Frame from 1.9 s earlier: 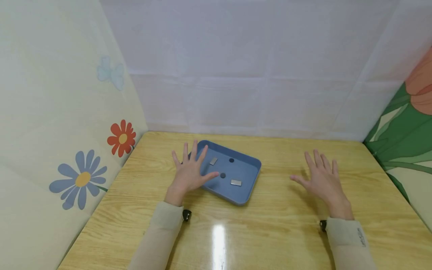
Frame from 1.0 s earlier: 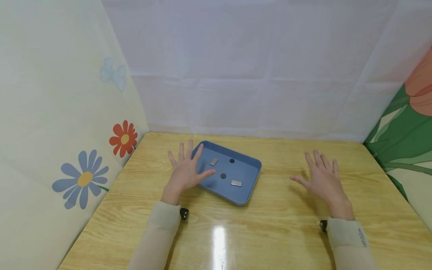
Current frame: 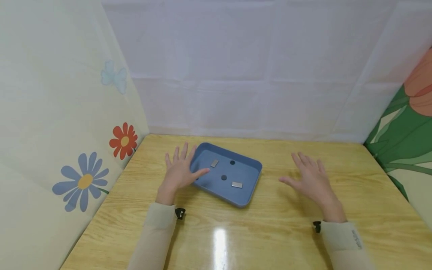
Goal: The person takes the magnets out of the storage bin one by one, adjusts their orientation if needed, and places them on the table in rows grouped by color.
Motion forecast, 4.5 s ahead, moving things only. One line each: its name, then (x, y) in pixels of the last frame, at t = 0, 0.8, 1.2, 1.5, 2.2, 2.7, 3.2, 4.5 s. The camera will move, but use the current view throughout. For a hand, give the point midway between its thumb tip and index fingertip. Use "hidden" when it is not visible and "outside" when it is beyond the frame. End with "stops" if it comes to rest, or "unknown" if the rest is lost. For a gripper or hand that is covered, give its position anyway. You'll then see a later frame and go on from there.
left hand: (195, 157) (195, 157) (195, 158) (195, 159) (194, 162) (194, 164) (193, 165) (190, 168)
right hand: (279, 165) (260, 172) (252, 177) (249, 180) (244, 186) (243, 191) (244, 192) (251, 187)

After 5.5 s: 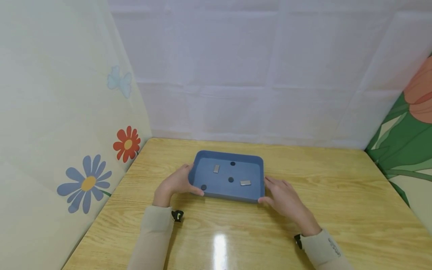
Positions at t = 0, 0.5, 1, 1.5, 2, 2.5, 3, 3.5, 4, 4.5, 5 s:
silver rectangular magnet: (246, 182) (245, 181) (244, 180) (244, 180) (244, 180) (244, 180) (244, 180) (244, 180) (243, 180) (243, 176) (246, 170)
right hand: (254, 189) (253, 188) (252, 184) (251, 173) (245, 175) (240, 177) (238, 180) (240, 182) (240, 184) (239, 179) (241, 174)

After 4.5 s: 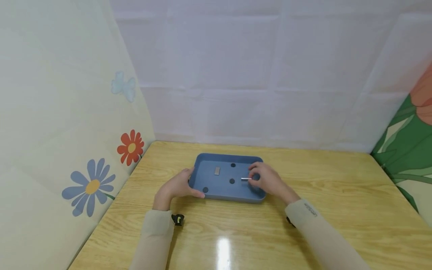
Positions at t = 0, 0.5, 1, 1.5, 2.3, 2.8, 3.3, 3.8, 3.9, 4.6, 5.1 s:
silver rectangular magnet: (246, 179) (248, 174) (254, 171) (264, 170) (278, 172) (278, 177) stops
right hand: (241, 182) (244, 177) (251, 175) (261, 173) (274, 174) (274, 177) (272, 179) (271, 179) (271, 179) (270, 167) (259, 164)

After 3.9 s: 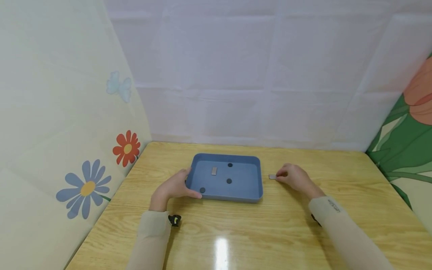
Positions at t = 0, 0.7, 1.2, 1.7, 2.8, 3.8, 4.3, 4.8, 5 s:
right hand: (268, 178) (267, 167) (256, 163) (240, 165) (215, 163) (205, 170) (205, 174) stops

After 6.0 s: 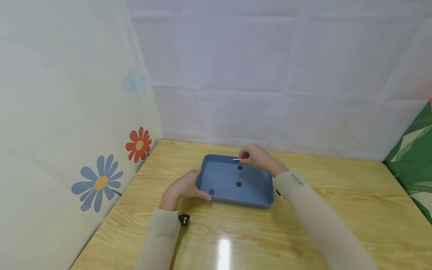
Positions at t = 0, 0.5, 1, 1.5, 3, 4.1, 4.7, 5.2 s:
silver rectangular magnet: (238, 160) (252, 158) (269, 161) (290, 166) (310, 185) stops
right hand: (231, 163) (247, 160) (264, 163) (286, 168) (304, 187) (304, 188) (299, 176) (281, 171)

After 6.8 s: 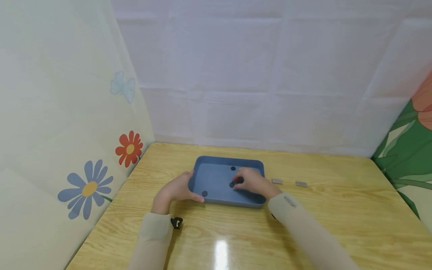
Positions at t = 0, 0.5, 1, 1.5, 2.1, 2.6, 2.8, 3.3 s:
black round magnet: (232, 184) (232, 185) (235, 181) (244, 177) (257, 175) (271, 175) (274, 176) (277, 185)
right hand: (225, 186) (224, 187) (227, 183) (235, 179) (248, 177) (262, 178) (266, 179) (270, 187)

